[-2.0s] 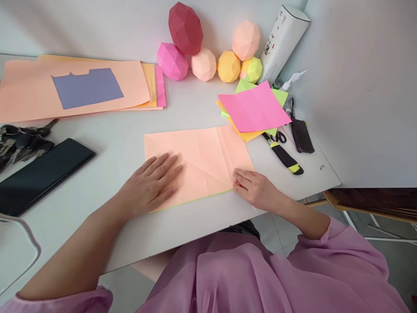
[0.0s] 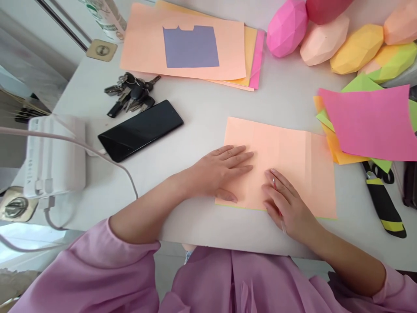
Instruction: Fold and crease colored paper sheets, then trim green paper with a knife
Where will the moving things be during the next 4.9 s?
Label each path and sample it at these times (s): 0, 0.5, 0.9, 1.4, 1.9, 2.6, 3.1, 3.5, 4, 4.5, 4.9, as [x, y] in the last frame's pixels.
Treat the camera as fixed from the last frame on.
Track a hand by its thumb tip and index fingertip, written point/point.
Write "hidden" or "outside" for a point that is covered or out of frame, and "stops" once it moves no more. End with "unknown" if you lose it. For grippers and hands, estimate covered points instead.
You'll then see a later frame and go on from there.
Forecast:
thin red pen refill: [279, 205] [279, 204] [279, 205] [278, 204] [279, 206] [280, 207] [279, 207] [292, 217] [279, 232] stops
left hand: [240, 201]/[254, 167] [238, 203]/[254, 167] [231, 197]/[246, 165] [232, 197]/[247, 165] [230, 199]/[245, 165] [226, 199]/[243, 164] [223, 202]/[240, 212] [241, 202]/[248, 207] stops
right hand: [267, 202]/[260, 189] [268, 200]/[259, 188] [268, 200]/[261, 189] [266, 202]/[261, 188] [268, 200]/[261, 189] [269, 201]/[261, 191] [269, 201]/[261, 192] [279, 220]/[268, 212] [260, 217]/[259, 225] stops

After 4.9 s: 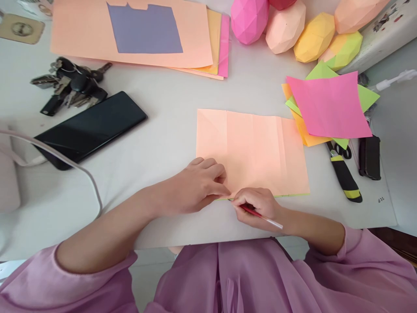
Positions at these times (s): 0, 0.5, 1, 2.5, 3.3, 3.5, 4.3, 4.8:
thin red pen refill: [256, 214] [255, 214] [287, 196] [285, 212] [308, 190] [315, 204] [325, 192] [288, 199]
right hand: [241, 204]/[240, 213] [241, 205]/[241, 214] [262, 193]/[267, 196] [268, 203]/[273, 208] [285, 189]/[290, 191] [292, 202]/[300, 203] [299, 195]/[304, 177] [276, 198]/[272, 187]

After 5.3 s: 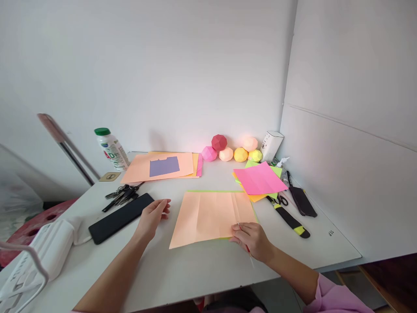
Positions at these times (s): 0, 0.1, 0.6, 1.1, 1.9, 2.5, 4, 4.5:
creased peach paper sheet: [212, 216] [211, 216] [260, 155] [283, 168] [263, 176] stops
large lime green paper sheet: [225, 238] [225, 238] [225, 238] [229, 203] [198, 215] [202, 226] [209, 237] [218, 219]
thin red pen refill: [246, 248] [247, 247] [300, 181] [301, 182] [269, 186] hidden [287, 198] [287, 198]
left hand: [169, 200]/[171, 203] [168, 199]/[171, 202] [180, 208]/[181, 198] [195, 232]/[205, 213] [182, 215]/[184, 208] [187, 227]/[191, 215] [195, 270]/[205, 251] [207, 189]/[206, 192]
right hand: [232, 236]/[235, 240] [232, 235]/[233, 238] [291, 163]/[290, 162] [297, 176]/[301, 171] [265, 179]/[262, 177] [287, 198]/[290, 199] [229, 214]/[229, 210] [240, 199]/[240, 184]

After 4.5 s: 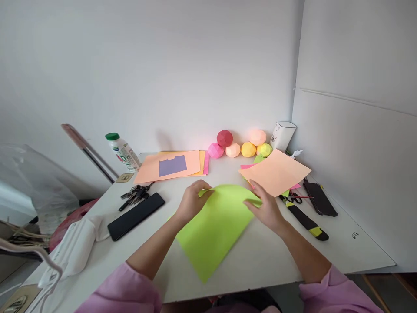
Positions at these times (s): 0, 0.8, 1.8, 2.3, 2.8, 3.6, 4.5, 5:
large lime green paper sheet: [216, 226] [218, 214] [229, 212] stops
left hand: [211, 189]/[211, 192] [199, 243]/[201, 239] [228, 263]/[231, 238] [238, 298]/[230, 250] [237, 301]/[230, 250] [237, 300]/[231, 249] [236, 300]/[230, 249] [238, 303]/[221, 246]
right hand: [246, 198]/[247, 183] [241, 231]/[245, 235] [236, 228]/[224, 227] [232, 225]/[223, 224] [234, 223]/[221, 223] stops

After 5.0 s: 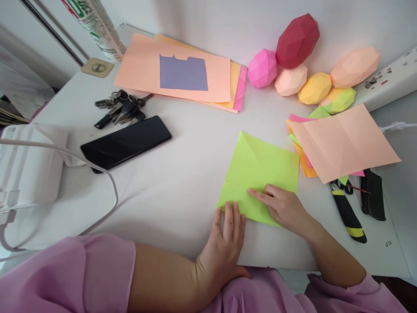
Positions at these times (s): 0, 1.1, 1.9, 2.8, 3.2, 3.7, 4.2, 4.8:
large lime green paper sheet: [260, 178] [262, 177] [263, 177] [264, 178] [266, 178] [265, 179] [266, 182] [266, 184]
left hand: [252, 274]/[244, 216] [257, 259]/[241, 209] [253, 272]/[243, 214] [215, 193]/[210, 182] [213, 199]/[224, 184] [218, 204]/[223, 180] stops
right hand: [269, 197]/[248, 191] [247, 192]/[228, 184] [253, 192]/[229, 183] [251, 193]/[227, 183] [250, 193]/[227, 183] [251, 192]/[228, 182] [232, 214]/[223, 214] [235, 214]/[228, 216]

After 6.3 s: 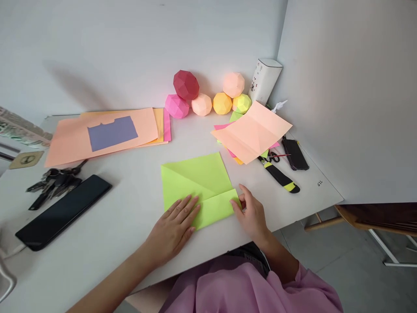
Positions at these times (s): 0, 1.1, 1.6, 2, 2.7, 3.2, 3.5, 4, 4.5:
large lime green paper sheet: [197, 191] [189, 196] stops
left hand: [193, 228]/[202, 206] [214, 228]/[224, 208] [213, 234]/[224, 209] stops
right hand: [235, 200]/[238, 186] [233, 202]/[229, 201] [233, 201]/[228, 203] [232, 201]/[228, 203] [232, 201]/[228, 203] [232, 201]/[228, 201] [232, 201]/[228, 201] [232, 201]/[228, 201] [235, 205]/[234, 193]

